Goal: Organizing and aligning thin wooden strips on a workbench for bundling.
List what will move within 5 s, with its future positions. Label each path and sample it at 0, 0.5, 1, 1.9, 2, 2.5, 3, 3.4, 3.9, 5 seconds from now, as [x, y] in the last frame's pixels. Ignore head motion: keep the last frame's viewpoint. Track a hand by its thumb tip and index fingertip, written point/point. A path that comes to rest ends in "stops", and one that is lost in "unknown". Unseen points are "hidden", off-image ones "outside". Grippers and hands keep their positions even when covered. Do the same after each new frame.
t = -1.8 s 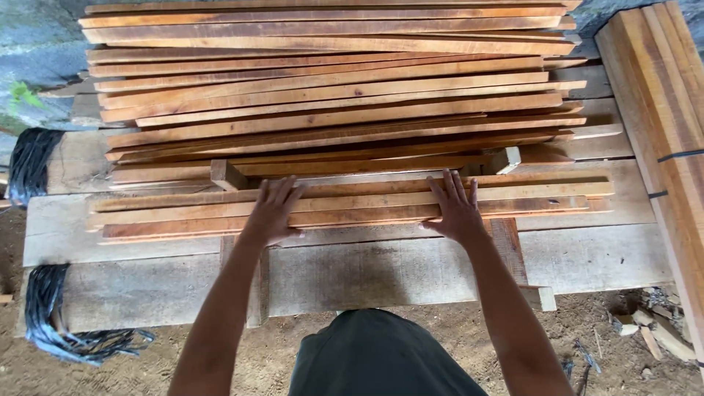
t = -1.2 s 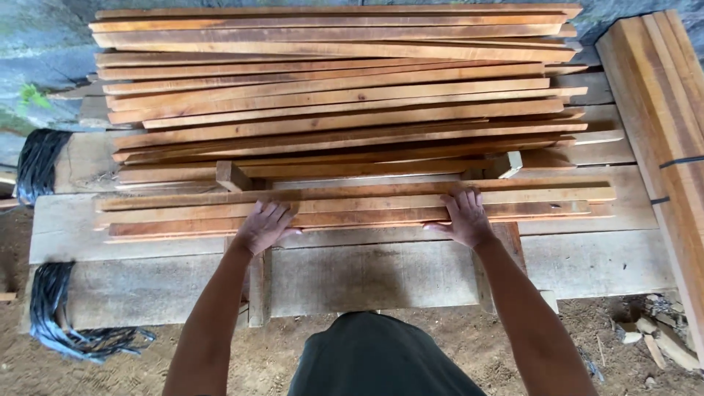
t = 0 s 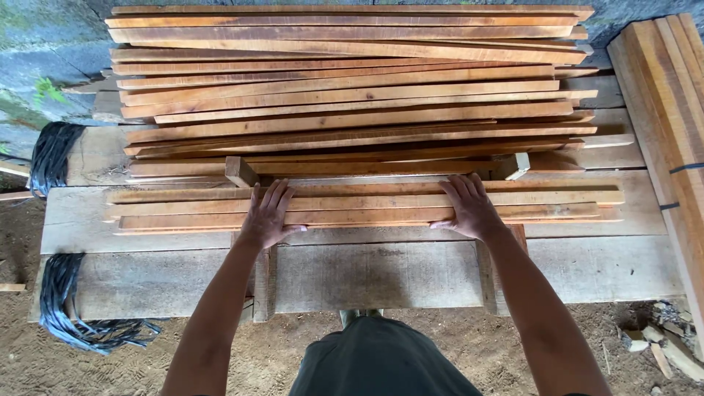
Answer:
stack of pale wooden strips: [364, 202] [365, 205] [369, 204] [356, 205] [361, 204] [353, 204] [356, 205] [357, 208] [347, 204] [374, 201]
stack of brown wooden strips: [363, 189] [364, 191] [367, 191] [354, 193] [360, 192] [350, 191] [352, 191] [353, 196] [344, 191] [374, 188]
left hand: [300, 228]/[294, 189] [337, 233]/[339, 185] [356, 232]/[348, 185] [400, 235]/[410, 181] [405, 233]/[412, 183] [405, 231]/[417, 183] [469, 227]/[479, 179] [475, 229]/[482, 181] [478, 232]/[480, 186] [319, 230]/[315, 183]
right hand: [433, 224]/[439, 183] [408, 225]/[412, 181] [420, 227]/[417, 180] [423, 231]/[415, 182] [448, 231]/[431, 189] [547, 225]/[548, 180] [553, 225]/[542, 176] [544, 226]/[540, 174] [511, 231]/[524, 182] [410, 227]/[416, 181]

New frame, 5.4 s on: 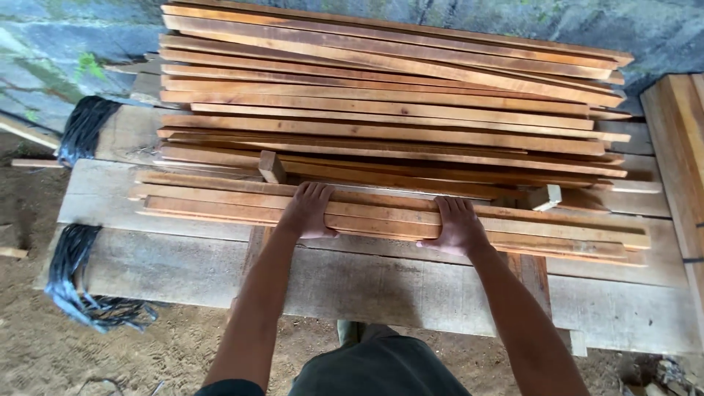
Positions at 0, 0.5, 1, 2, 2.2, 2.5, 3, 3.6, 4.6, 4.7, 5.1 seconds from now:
stack of reddish wooden strips: [376, 228] [369, 226] [377, 227] [363, 229] [368, 230] [365, 231] [353, 231] [352, 229] [356, 232] [355, 231] [348, 231]
stack of pale wooden strips: [382, 212] [373, 211] [382, 214] [366, 216] [372, 217] [368, 217] [355, 217] [354, 214] [358, 217] [356, 216] [350, 216]
stack of brown wooden strips: [383, 200] [375, 198] [388, 201] [376, 203] [382, 204] [380, 203] [365, 203] [359, 200] [360, 203] [358, 202] [352, 203]
left hand: [333, 237]/[333, 189] [333, 234]/[335, 187] [298, 235]/[304, 193] [219, 230]/[222, 183] [220, 230]/[223, 184] [219, 228]/[214, 180] [172, 225]/[149, 192] [175, 234]/[157, 205] [161, 222]/[152, 204] [160, 222]/[152, 205] [156, 221]/[145, 203]
right hand: [422, 244]/[433, 199] [416, 242]/[430, 196] [334, 239]/[345, 189] [301, 238]/[310, 189] [299, 239]/[310, 191] [298, 239]/[307, 189] [301, 232]/[301, 209] [302, 225]/[301, 214] [298, 226]/[308, 211] [291, 226]/[301, 210] [290, 226]/[298, 211]

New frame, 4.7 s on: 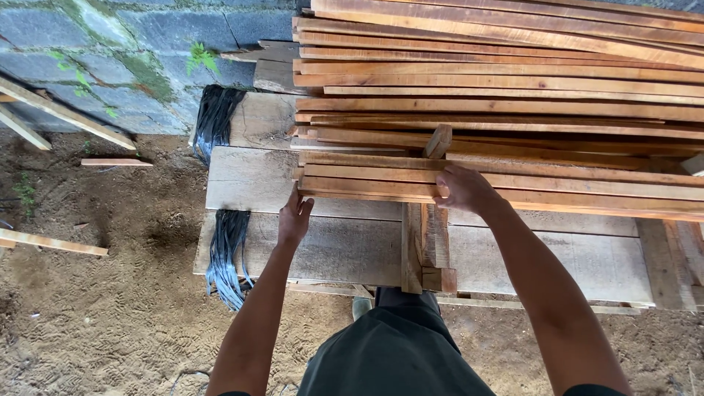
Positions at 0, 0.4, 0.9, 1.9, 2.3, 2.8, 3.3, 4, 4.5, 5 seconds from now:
left hand: [312, 201]/[296, 184] [313, 199]/[297, 181] [302, 201]/[296, 181] [304, 206]/[290, 168] [307, 208]/[292, 169] [308, 207]/[294, 171] [290, 178]/[290, 161] [293, 169]/[299, 155] [296, 166]/[302, 153] [300, 158]/[306, 157]
right hand: [437, 201]/[443, 185] [438, 201]/[443, 186] [436, 197]/[439, 185] [459, 184]/[465, 172] [459, 184]/[465, 173] [451, 186]/[455, 174] [456, 179]/[456, 167] [455, 171]/[462, 168] [456, 171]/[456, 164] [454, 171]/[454, 164]

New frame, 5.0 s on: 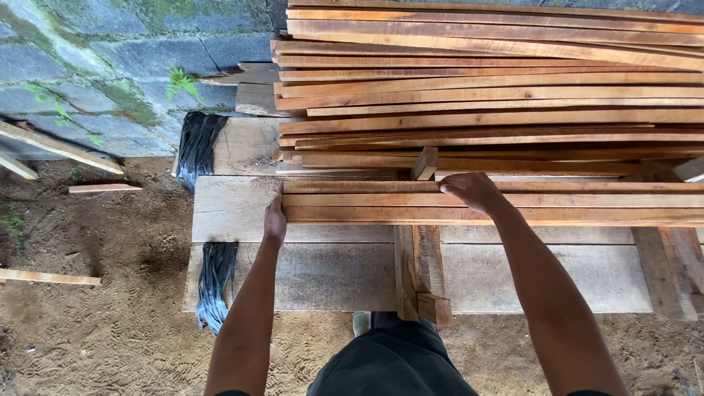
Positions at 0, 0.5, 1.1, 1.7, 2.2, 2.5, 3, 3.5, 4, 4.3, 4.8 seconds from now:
stack of reddish wooden strips: [517, 216] [519, 218] [520, 217] [517, 212] [524, 212] [524, 212] [526, 214] [525, 215] [523, 214] [516, 215] [497, 210]
left hand: [284, 189]/[291, 185] [285, 189]/[290, 181] [282, 187]/[285, 178] [262, 190]/[279, 176] [276, 187]/[281, 173] [292, 196]/[288, 183] [352, 231]/[350, 182] [403, 232]/[390, 180] [395, 229]/[398, 179] [393, 228]/[396, 182] [447, 225]/[448, 171]
right hand: [442, 192]/[441, 184] [436, 190]/[438, 186] [443, 190]/[445, 185] [428, 222]/[423, 186] [427, 221]/[416, 190] [428, 224]/[419, 184] [418, 224]/[432, 181] [416, 222]/[430, 178] [436, 230]/[431, 182] [441, 229]/[439, 182] [521, 226]/[518, 176]

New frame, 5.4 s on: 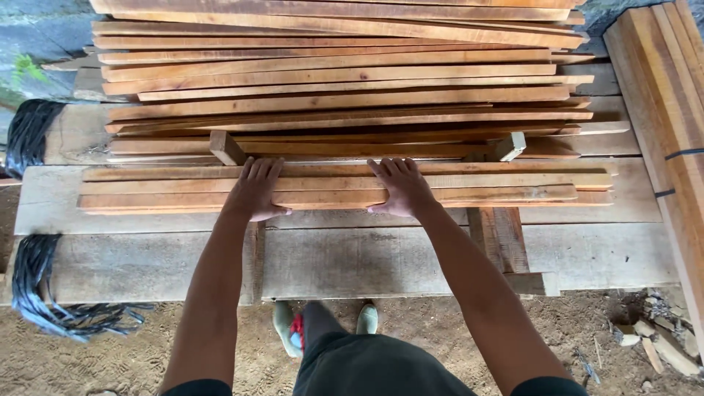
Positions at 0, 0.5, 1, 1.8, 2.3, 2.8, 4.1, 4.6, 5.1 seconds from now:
stack of reddish wooden strips: [330, 199] [330, 196] [335, 196] [338, 193] [343, 224] [343, 252] [343, 255] [343, 253] [348, 267]
stack of pale wooden strips: [343, 184] [344, 181] [348, 180] [352, 175] stops
stack of brown wooden strips: [343, 171] [346, 167] [349, 167] [357, 168] stops
left hand: [284, 214]/[282, 161] [277, 212]/[279, 164] [274, 209]/[279, 165] [277, 196]/[295, 161] [279, 218]/[294, 190] [278, 247]/[290, 225] [336, 258]/[335, 244] [265, 258]/[264, 251] [299, 276]/[280, 260]
right hand: [372, 213]/[368, 162] [444, 211]/[441, 159] [445, 210]/[441, 159] [449, 202]/[446, 165] [455, 225]/[453, 189] [456, 251]/[455, 224] [392, 258]/[394, 250] [462, 260]/[463, 249] [445, 278]/[462, 257]

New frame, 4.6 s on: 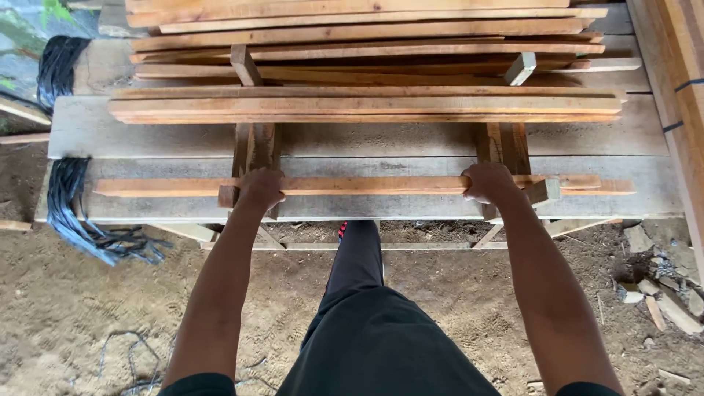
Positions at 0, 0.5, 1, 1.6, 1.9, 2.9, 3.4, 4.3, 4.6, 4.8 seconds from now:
stack of pale wooden strips: [365, 106] [365, 106] [370, 107] [365, 127] [366, 130] [369, 123] [368, 130] [362, 171] stops
left hand: [279, 192]/[278, 187] [310, 195]/[293, 186] [305, 125]/[303, 144] [305, 122]/[300, 136] [307, 126]/[302, 140] [315, 124]/[306, 126] [313, 129]/[295, 135] [310, 174]/[294, 175] [322, 194]/[295, 174] [351, 203]/[340, 175]
right hand: [466, 197]/[468, 188] [449, 203]/[467, 189] [466, 112]/[466, 129] [470, 114]/[470, 129] [472, 119]/[473, 132] [462, 116]/[473, 119] [462, 124]/[474, 129] [467, 169]/[473, 171] [449, 199]/[469, 166] [422, 205]/[426, 169]

